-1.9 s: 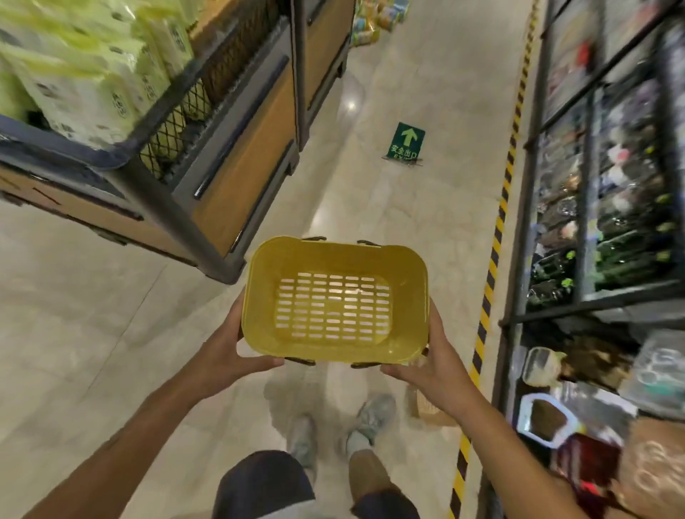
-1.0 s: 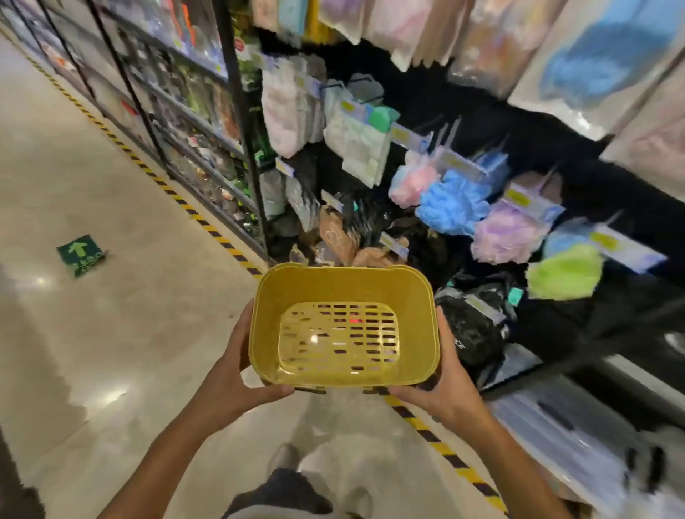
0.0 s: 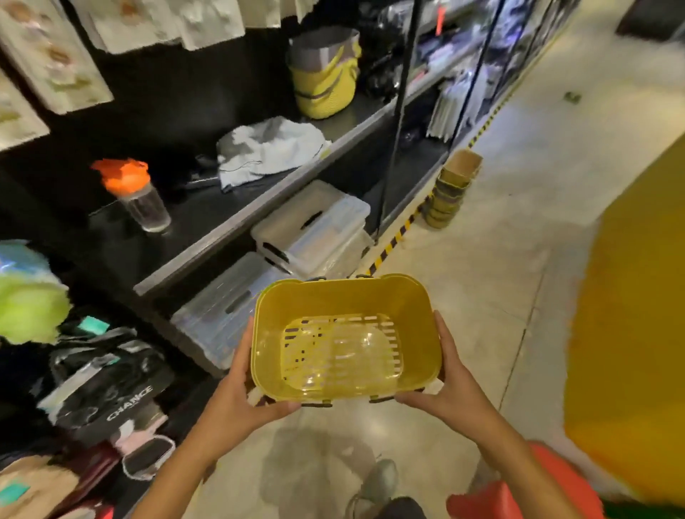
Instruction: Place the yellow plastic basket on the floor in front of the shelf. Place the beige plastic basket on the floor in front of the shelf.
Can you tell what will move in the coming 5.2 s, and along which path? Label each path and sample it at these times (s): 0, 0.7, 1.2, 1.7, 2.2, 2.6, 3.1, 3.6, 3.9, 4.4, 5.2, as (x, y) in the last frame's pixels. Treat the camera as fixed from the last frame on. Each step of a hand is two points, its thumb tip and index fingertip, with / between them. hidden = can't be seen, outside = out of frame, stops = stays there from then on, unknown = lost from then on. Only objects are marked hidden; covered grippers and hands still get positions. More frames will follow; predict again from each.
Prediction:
yellow plastic basket: (346, 339) (501, 224) (541, 138) (563, 111) (551, 72) (529, 78) (494, 99) (477, 138) (473, 154) (481, 142) hidden
left hand: (298, 410)/(254, 319) (460, 257)/(439, 194) (505, 160)/(489, 123) (537, 124)/(524, 94) (542, 86)/(523, 64) (526, 91)/(499, 79) (500, 113)/(482, 99) (490, 148)/(464, 149) (486, 169)/(464, 165) (494, 154)/(475, 154) (570, 157)/(563, 171)
right hand: (395, 394)/(440, 308) (531, 273)/(577, 229) (560, 172)/(602, 145) (578, 137)/(610, 121) (572, 85)/(582, 70) (552, 87)/(550, 73) (517, 108)/(503, 96) (496, 140)/(481, 132) (496, 156)/(480, 149) (501, 134)/(486, 134) (531, 127)/(516, 134)

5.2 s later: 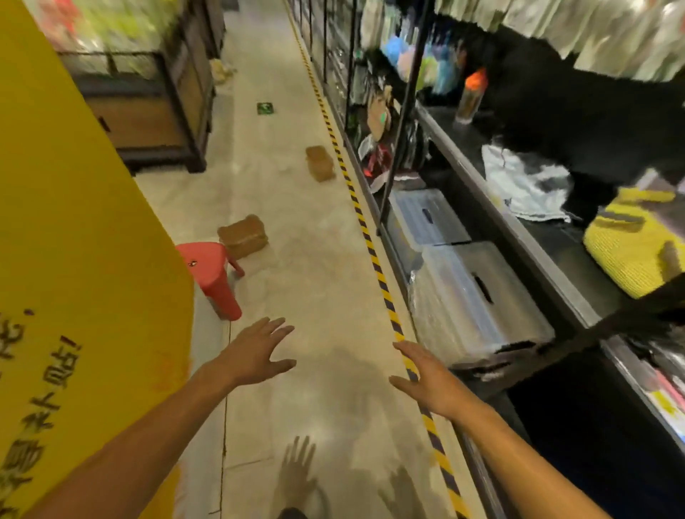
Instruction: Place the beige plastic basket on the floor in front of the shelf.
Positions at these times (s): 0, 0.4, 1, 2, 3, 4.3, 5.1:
beige plastic basket: (319, 162) (319, 162) (319, 162) (319, 162) (319, 162) (315, 158) (309, 66)
left hand: (296, 361)/(292, 324) (264, 282)/(256, 254) (293, 156)/(286, 141) (267, 84)/(262, 80) (280, 57)/(284, 56) (301, 148)/(311, 143) (291, 53)/(303, 43)
right hand: (390, 378)/(395, 344) (341, 279)/(344, 255) (346, 154)/(349, 144) (302, 84)/(307, 84) (305, 69)/(314, 73) (308, 159)/(320, 158) (297, 62)/(315, 58)

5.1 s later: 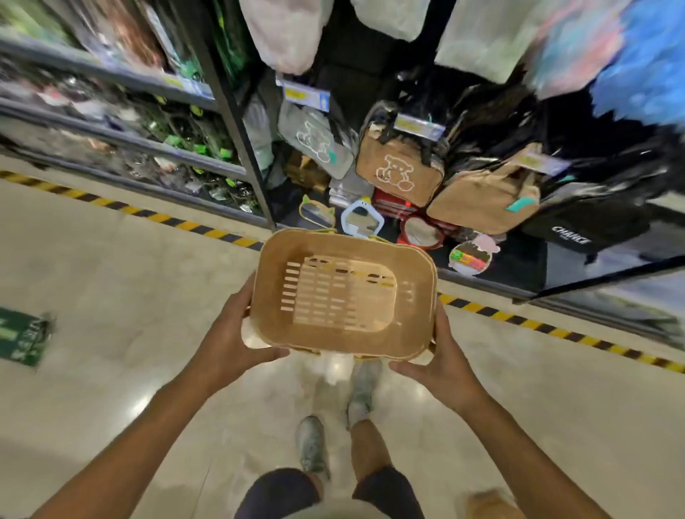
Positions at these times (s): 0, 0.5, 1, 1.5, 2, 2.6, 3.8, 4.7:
beige plastic basket: (344, 294) (484, 397) outside outside outside outside outside outside
left hand: (293, 354)/(269, 271) (396, 510)/(360, 329) outside outside outside outside outside outside
right hand: (387, 362)/(427, 289) outside/(684, 442) outside outside outside outside outside outside

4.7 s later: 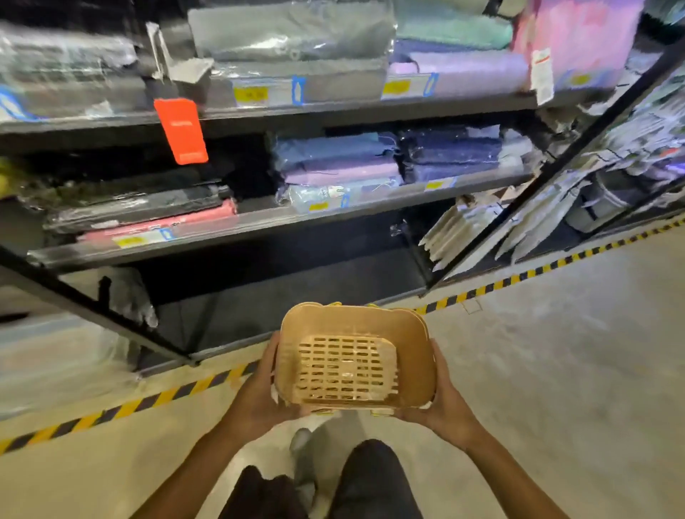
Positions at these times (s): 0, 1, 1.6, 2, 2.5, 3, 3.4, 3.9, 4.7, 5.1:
beige plastic basket: (354, 357) (337, 366) stops
left hand: (314, 412)/(287, 332) (326, 404)/(295, 366) (302, 420)/(276, 391) outside outside unknown
right hand: (397, 414)/(421, 345) (374, 378)/(368, 338) (375, 372)/(368, 353) (257, 404)/(234, 392) outside outside unknown

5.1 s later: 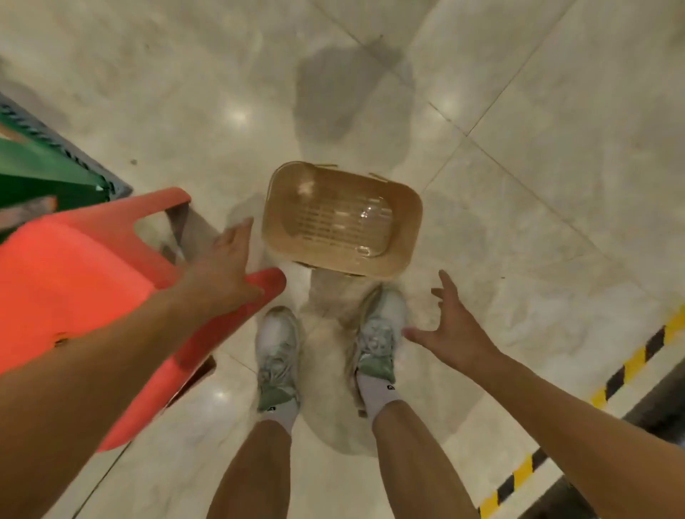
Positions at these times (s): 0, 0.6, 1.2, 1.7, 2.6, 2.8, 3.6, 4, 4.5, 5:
left hand: (263, 289)/(244, 214) (284, 254)/(266, 180) unknown
right hand: (400, 333)/(442, 271) (378, 281)/(417, 233) unknown

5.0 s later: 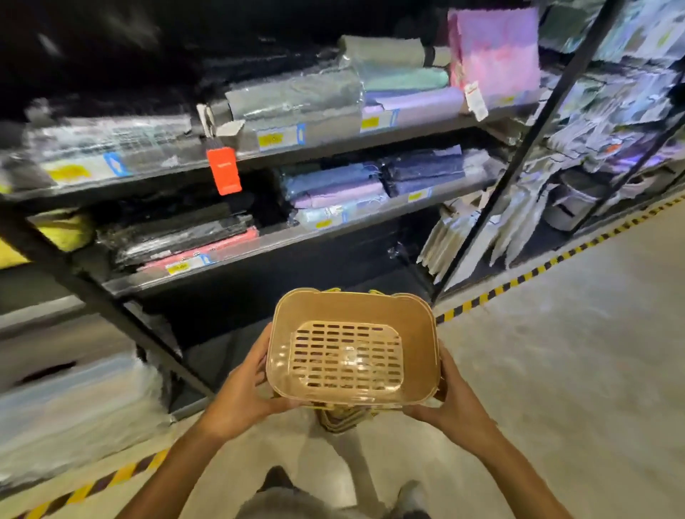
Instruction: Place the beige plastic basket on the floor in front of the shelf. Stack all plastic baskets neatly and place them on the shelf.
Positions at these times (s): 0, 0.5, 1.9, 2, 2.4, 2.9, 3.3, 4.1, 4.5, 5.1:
beige plastic basket: (353, 348) (358, 345) (359, 364) (360, 368) stops
stack of nested plastic baskets: (342, 417) (342, 417) (342, 417) (342, 417) (342, 417) (342, 417) (342, 417) (342, 417) (361, 387) (362, 383)
left hand: (308, 407)/(280, 319) (355, 410)/(289, 355) (352, 403)/(319, 375) (352, 409)/(324, 375) (354, 413)/(321, 379) (355, 448)/(320, 430) (354, 455)/(323, 435) (350, 434)/(327, 417) (344, 433)/(330, 414) (341, 430)/(325, 415)
right hand: (400, 409)/(427, 334) (421, 361)/(407, 298) (390, 371)/(379, 338) (389, 374)/(379, 341) (392, 380)/(381, 344) (417, 395)/(409, 362) (402, 415)/(396, 390) (381, 423)/(377, 396) (380, 418)/(378, 390) (380, 412)/(374, 396)

